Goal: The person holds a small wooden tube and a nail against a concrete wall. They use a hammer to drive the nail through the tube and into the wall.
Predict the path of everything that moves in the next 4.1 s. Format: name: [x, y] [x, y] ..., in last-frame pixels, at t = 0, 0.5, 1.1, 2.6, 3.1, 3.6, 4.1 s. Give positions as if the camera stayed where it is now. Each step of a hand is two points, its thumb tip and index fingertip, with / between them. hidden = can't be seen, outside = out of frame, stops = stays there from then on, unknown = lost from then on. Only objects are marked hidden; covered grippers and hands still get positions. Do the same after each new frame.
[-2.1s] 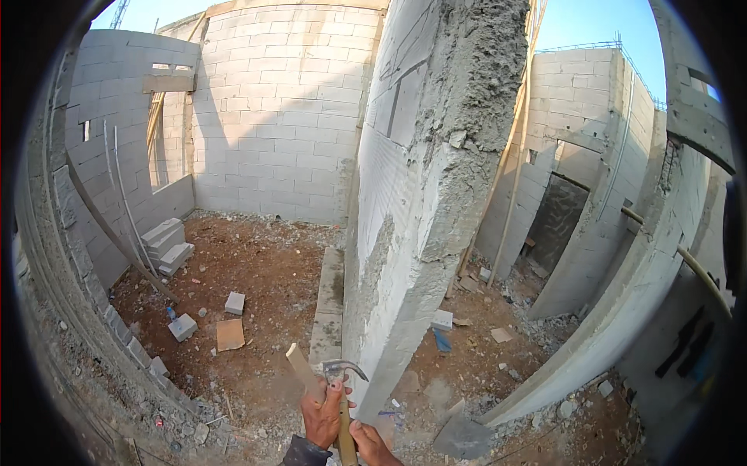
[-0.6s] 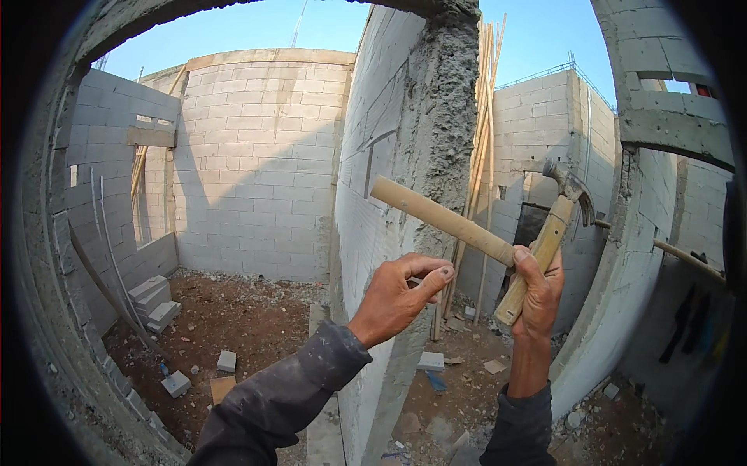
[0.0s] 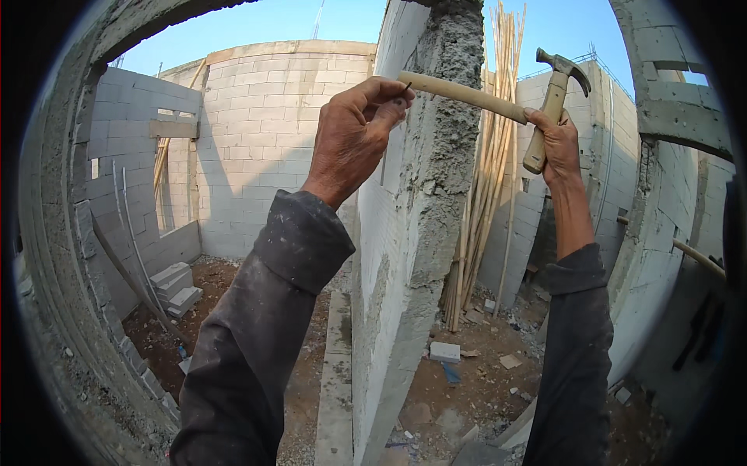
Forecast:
claw hammer with wooden handle: [552, 107] [527, 109] [527, 106] [532, 156] [519, 145] [524, 146] [514, 141]
short wooden tube: [467, 94] [450, 94] [457, 96] [445, 95] stops
small dark nail: [407, 86] [406, 107] [449, 78] [471, 88] [478, 91] [478, 90] hidden
left hand: [404, 104]/[406, 96] [403, 103]/[410, 97] [448, 84]/[450, 76] [471, 95]/[469, 87] [475, 96]/[475, 91] stops
right hand: [526, 111]/[537, 108] [504, 112]/[512, 108] [503, 108]/[513, 104] [534, 158]/[524, 160] [512, 158]/[532, 128] [516, 160]/[538, 130] [510, 157]/[532, 126]

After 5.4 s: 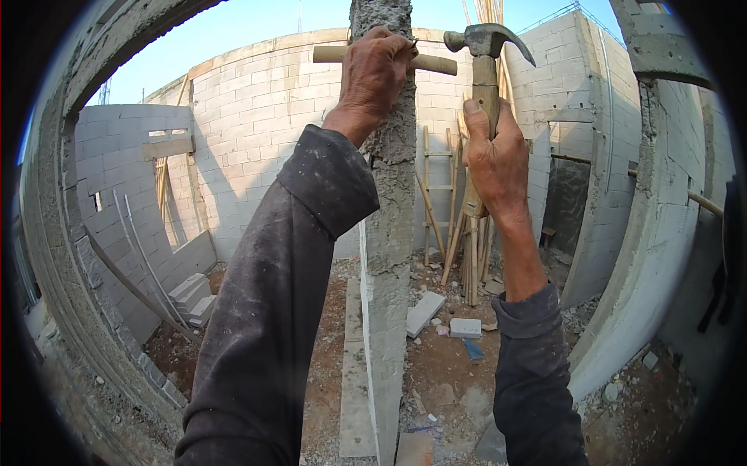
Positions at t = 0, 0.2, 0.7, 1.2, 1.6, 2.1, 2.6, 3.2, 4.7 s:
claw hammer with wooden handle: [486, 105] [461, 108] [465, 72] [472, 88] [474, 18] [464, 18] [467, 65] [472, 76] [443, 93]
short wooden tube: [385, 56] [387, 52] [393, 56] [386, 81] outside outside [380, 59] [343, 101] [238, 140]
small dark nail: [414, 43] [406, 40] [386, 33] [360, 69] outside outside [324, 50] [305, 65] [190, 149]
left hand: [411, 49]/[411, 46] [408, 47]/[408, 41] [391, 46]/[384, 43] [357, 71]/[351, 72] outside outside [335, 59]/[333, 65] [302, 78]/[297, 81] [192, 159]/[195, 158]
right hand: [475, 103]/[479, 107] [450, 109]/[463, 109] [433, 62]/[448, 78] [439, 87]/[445, 93] [443, 10]/[453, 17] [431, 13]/[442, 19] [434, 64]/[446, 72] [456, 71]/[462, 92] [449, 97]/[472, 91]

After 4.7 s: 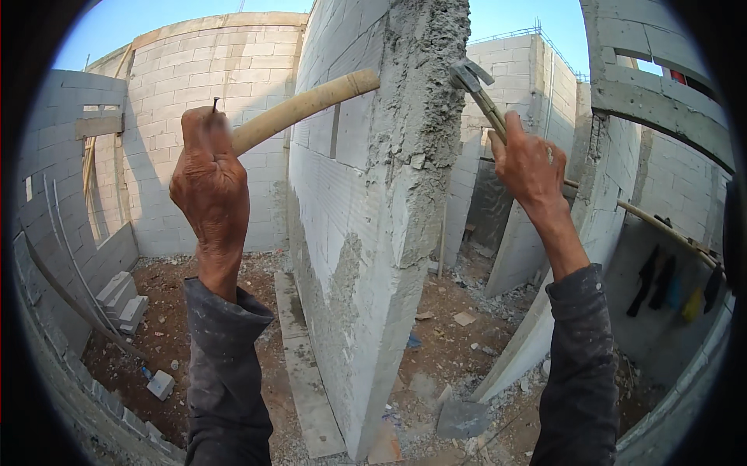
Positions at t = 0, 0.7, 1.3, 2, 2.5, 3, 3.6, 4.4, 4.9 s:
claw hammer with wooden handle: [495, 119] [493, 114] [487, 110] [521, 99] [487, 109] [502, 110] [491, 114] [502, 104] [505, 114]
short wooden tube: [292, 108] [349, 73] [352, 69] [371, 55] [362, 60] [374, 60] [379, 59] [377, 44] [413, 61]
small dark nail: [215, 105] [289, 52] [291, 48] [314, 29] [306, 36] [319, 35] [324, 31] [316, 17] [366, 26]
left hand: [218, 118]/[216, 120] [291, 64]/[284, 66] [298, 59]/[291, 64] [318, 41]/[309, 44] [313, 47]/[305, 52] [319, 46]/[310, 49] [327, 43]/[318, 46] [319, 30]/[308, 35] [365, 38]/[356, 41]
right hand: [501, 124]/[518, 124] [488, 130]/[502, 134] [485, 131]/[494, 132] [501, 103]/[503, 118] [483, 115]/[489, 127] [487, 116]/[492, 131] [485, 118]/[491, 130] [485, 108]/[490, 131] [494, 118]/[494, 136]

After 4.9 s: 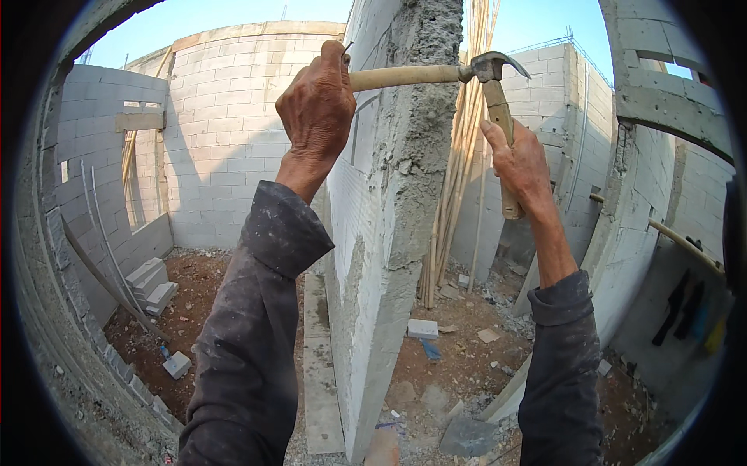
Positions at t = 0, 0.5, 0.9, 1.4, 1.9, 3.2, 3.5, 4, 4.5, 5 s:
claw hammer with wooden handle: [500, 121] [523, 146] [479, 134] [483, 134] [483, 134] [506, 124] [483, 131] [480, 132] [498, 134] [512, 129]
short wooden tube: [392, 76] [413, 79] [411, 76] [415, 79] [422, 77] [422, 77] [422, 78] [415, 78] [427, 79] [425, 80]
small dark nail: [347, 48] hidden hidden hidden [451, 68] [458, 77] [449, 78] stops
left hand: [346, 59]/[339, 62] [398, 56]/[396, 53] [397, 56]/[395, 53] [399, 55]/[400, 51] [447, 70]/[446, 66] [449, 80]/[448, 74] [441, 77]/[447, 67] [412, 69]/[388, 75] [412, 68]/[391, 79] [414, 72]/[389, 82]
right hand: [485, 126]/[491, 145] [512, 145]/[512, 161] [472, 138]/[482, 149] [472, 140]/[483, 149] [472, 138]/[481, 150] [502, 129]/[510, 134] [481, 144]/[491, 148] [477, 145]/[488, 149] [489, 148]/[498, 149] [502, 136]/[510, 142]

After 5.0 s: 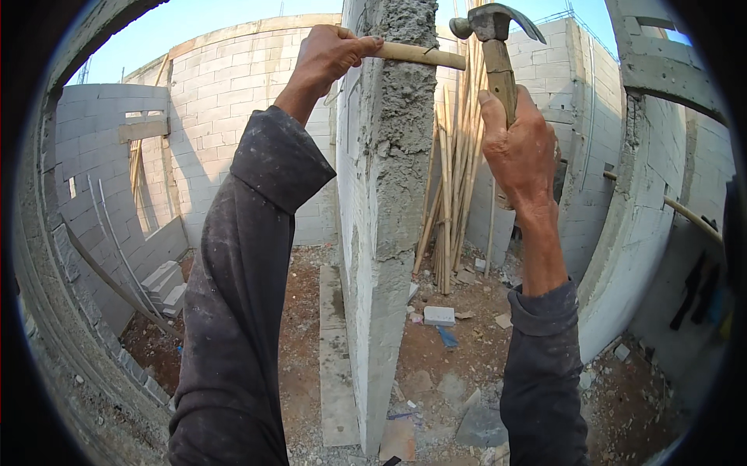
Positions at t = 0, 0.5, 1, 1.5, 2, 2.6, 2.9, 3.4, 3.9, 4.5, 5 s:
claw hammer with wooden handle: [502, 93] [499, 95] [505, 95] [503, 98] [502, 98] [557, 109] [470, 109] [463, 333] [419, 407] [444, 401] [459, 361]
small dark nail: hidden hidden hidden hidden hidden hidden hidden hidden [406, 429] [392, 428] [365, 274]
left hand: [385, 44]/[363, 59] [383, 41]/[361, 53] [383, 42]/[362, 55] [382, 42]/[361, 55] [382, 43]/[361, 57] [385, 38]/[365, 54] [387, 44]/[361, 56] [400, 354]/[399, 349] [399, 434]/[401, 430] [389, 425]/[397, 422] [360, 278]/[361, 270]
right hand: [489, 102]/[502, 109] [491, 102]/[504, 106] [495, 101]/[502, 107] [493, 107]/[505, 115] [486, 106]/[496, 112] [520, 107]/[521, 110] [460, 126]/[478, 130] [455, 343]/[443, 349] [432, 397]/[409, 404] [460, 390]/[444, 394] [462, 358]/[451, 364]

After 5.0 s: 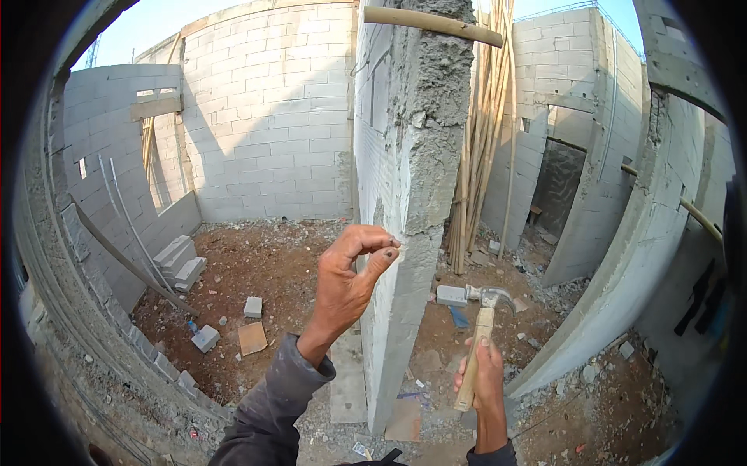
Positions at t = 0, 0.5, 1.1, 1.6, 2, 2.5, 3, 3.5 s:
claw hammer with wooden handle: [480, 341] [545, 143] [513, 60] [496, 58] [595, 55] [598, 71] [504, 62] [492, 65]
small dark nail: [399, 246] [449, 6] [443, 13] [444, 16] stops
left hand: [392, 251]/[393, 242] [440, 9]/[440, 4] [438, 17]/[439, 11] [440, 18]/[443, 12] [391, 16]/[357, 16] [397, 14]/[373, 37] [402, 15]/[377, 37] [395, 13]/[374, 37]
right hand: [483, 338]/[471, 344] [537, 159]/[542, 139] [502, 80]/[530, 39] [491, 81]/[514, 38] [533, 70]/[579, 25] [506, 78]/[551, 42] [497, 86]/[531, 49] [480, 80]/[501, 44]

